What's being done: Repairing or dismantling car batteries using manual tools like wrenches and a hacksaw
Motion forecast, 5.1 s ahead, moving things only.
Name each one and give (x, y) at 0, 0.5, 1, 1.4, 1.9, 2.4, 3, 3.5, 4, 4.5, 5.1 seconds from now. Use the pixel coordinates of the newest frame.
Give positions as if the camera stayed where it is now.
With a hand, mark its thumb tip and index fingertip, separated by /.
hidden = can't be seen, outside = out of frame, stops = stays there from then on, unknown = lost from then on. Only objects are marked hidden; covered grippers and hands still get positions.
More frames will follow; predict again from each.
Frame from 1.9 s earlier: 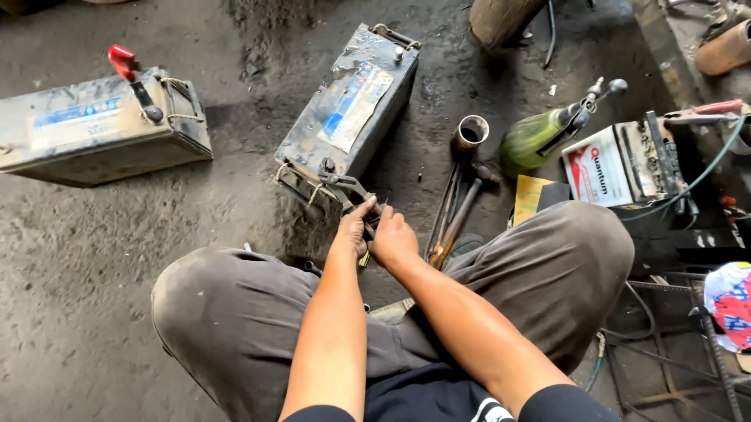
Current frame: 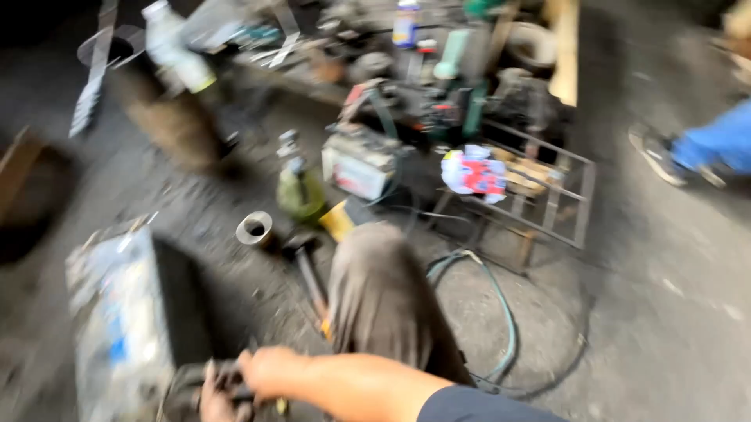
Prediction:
large slip-joint pliers: (221, 379) (182, 397) (182, 402) (183, 397) (184, 397) (172, 407) (182, 420) (182, 419) (179, 404) stops
left hand: (225, 378)/(211, 359) outside (206, 421)/outside (191, 389)/(201, 398) (204, 375)/(204, 400) (202, 384)/(188, 416) (206, 398)/outside (206, 395)/outside (203, 383)/(195, 417) (200, 377)/(189, 411) (202, 378)/(193, 406)
right hand: (251, 405)/(251, 366) (232, 421)/(231, 378) outside/(234, 383) outside/(233, 385) outside/(232, 385) outside/(227, 394) outside/(238, 399) outside/(238, 401) (228, 418)/(234, 387) (219, 419)/(225, 386) (224, 417)/(226, 385)

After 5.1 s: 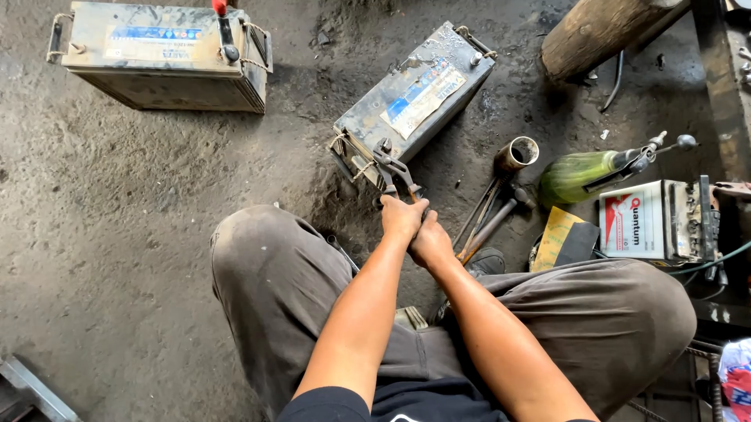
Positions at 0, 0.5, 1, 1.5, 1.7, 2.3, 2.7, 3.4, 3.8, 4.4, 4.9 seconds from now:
right hand: (409, 235)/(427, 222) (404, 232)/(423, 222) (402, 237)/(427, 218) (407, 234)/(420, 215) (416, 233)/(428, 220) (408, 233)/(424, 223) (412, 230)/(423, 223) (414, 221)/(417, 225) (422, 215)/(421, 222) (401, 232)/(423, 215) (405, 232)/(424, 219)

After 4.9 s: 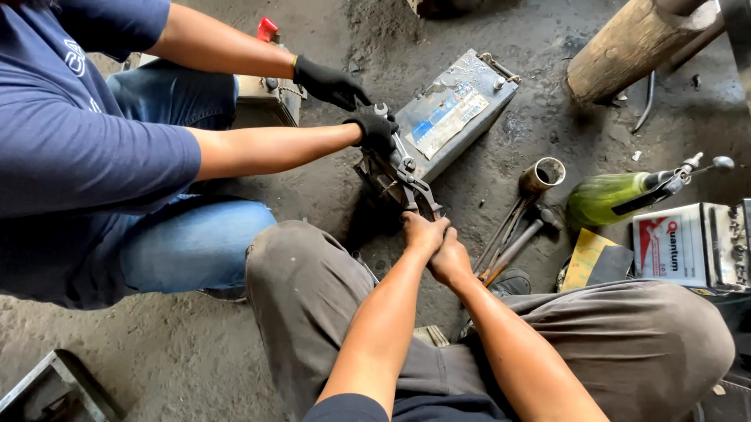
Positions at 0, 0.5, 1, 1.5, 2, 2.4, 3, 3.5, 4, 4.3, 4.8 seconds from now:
large slip-joint pliers: (424, 204) (423, 204) (423, 204) (422, 203) (440, 191) (447, 207) (443, 203) (447, 192) (448, 181) (435, 168) (439, 166)
left hand: (442, 221)/(415, 217) (442, 222)/(416, 217) (442, 222)/(416, 218) (441, 223)/(414, 217) (457, 203)/(424, 201) (470, 211)/(453, 206) (465, 210)/(445, 208) (466, 180)/(450, 193) (450, 155)/(442, 178) (429, 131)/(435, 165) (447, 138)/(437, 170)
right hand: (426, 250)/(445, 238) (423, 254)/(446, 233) (420, 254)/(444, 234) (426, 247)/(447, 231) (438, 239)/(455, 227) (465, 241)/(477, 231) (453, 231)/(454, 234) (471, 223)/(474, 223) (459, 189)/(468, 192) (444, 157)/(445, 168) (433, 152)/(441, 168)

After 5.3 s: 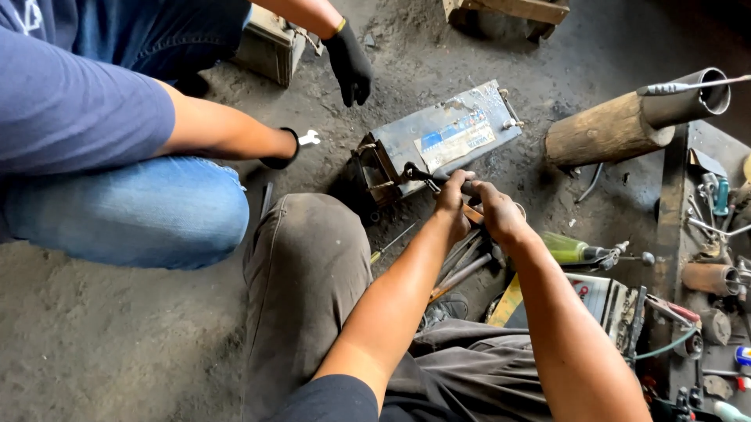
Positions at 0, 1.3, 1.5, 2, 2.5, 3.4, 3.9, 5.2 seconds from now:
large slip-joint pliers: (458, 191) (453, 201) (447, 194) (447, 203) (450, 197) (450, 189) (448, 189) (547, 223)
left hand: (478, 171)/(464, 185) (483, 197)/(441, 204) (470, 196)/(430, 195) (473, 187)/(445, 200) (463, 175)/(439, 198) (466, 175)/(470, 194) (473, 184)/(459, 192) (501, 214)/(506, 193)
right hand: (466, 177)/(462, 198) (492, 206)/(472, 225) (462, 205)/(464, 226) (482, 231)/(476, 236) (473, 209)/(474, 221) (469, 193)/(466, 215) (463, 189)/(457, 206) (570, 271)/(559, 258)

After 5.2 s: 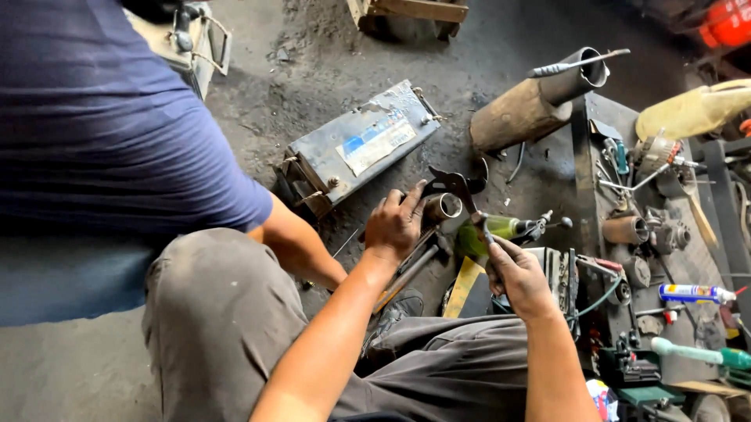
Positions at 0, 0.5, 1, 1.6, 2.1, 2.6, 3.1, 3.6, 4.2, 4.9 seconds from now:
large slip-joint pliers: (466, 205) (435, 208) (418, 219) (379, 206) (373, 196) (370, 191) (411, 180) (409, 183) (403, 185) (399, 188)
left hand: (423, 204)/(424, 184) (428, 204)/(423, 198) (282, 125)/(237, 110) (383, 217)/(382, 187) (377, 207)/(378, 185) (367, 197)/(346, 179) (374, 199)/(367, 179) (371, 204)/(366, 173) (362, 200)/(364, 172) (359, 199)/(357, 177)
right hand: (493, 246)/(483, 237) (448, 245)/(437, 249) (427, 271)/(430, 256) (402, 225)/(392, 218) (395, 208)/(387, 202) (397, 209)/(389, 204) (444, 209)/(442, 210) (437, 213)/(436, 213) (425, 213)/(424, 214) (422, 211)/(417, 214)

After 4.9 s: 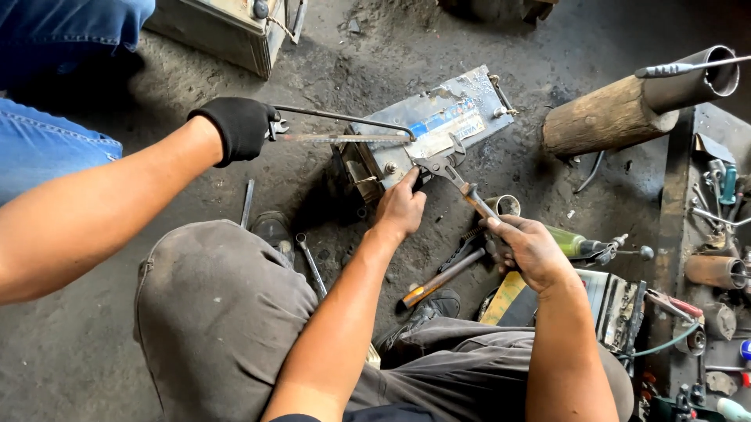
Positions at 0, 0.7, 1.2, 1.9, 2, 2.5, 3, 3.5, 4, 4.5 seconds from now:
large slip-joint pliers: (465, 190) (440, 201) (428, 200) (436, 192) (434, 197) (428, 199) (424, 192) (419, 201) stops
left hand: (417, 194)/(418, 170) (425, 212)/(417, 180) (430, 208)/(425, 193) (439, 155)/(440, 183) (448, 174)/(443, 188) (443, 186)/(430, 205) (436, 173)/(429, 194) (433, 185)/(420, 195) (431, 185)/(423, 196) (435, 185)/(426, 197)
right hand: (488, 221)/(482, 223) (471, 218)/(467, 222) (441, 215)/(449, 216) (454, 197)/(449, 195) (451, 201)/(452, 201) (435, 196)/(438, 217) (434, 185)/(430, 206) (429, 211)/(423, 227) (424, 207)/(444, 235) (428, 211)/(427, 229)

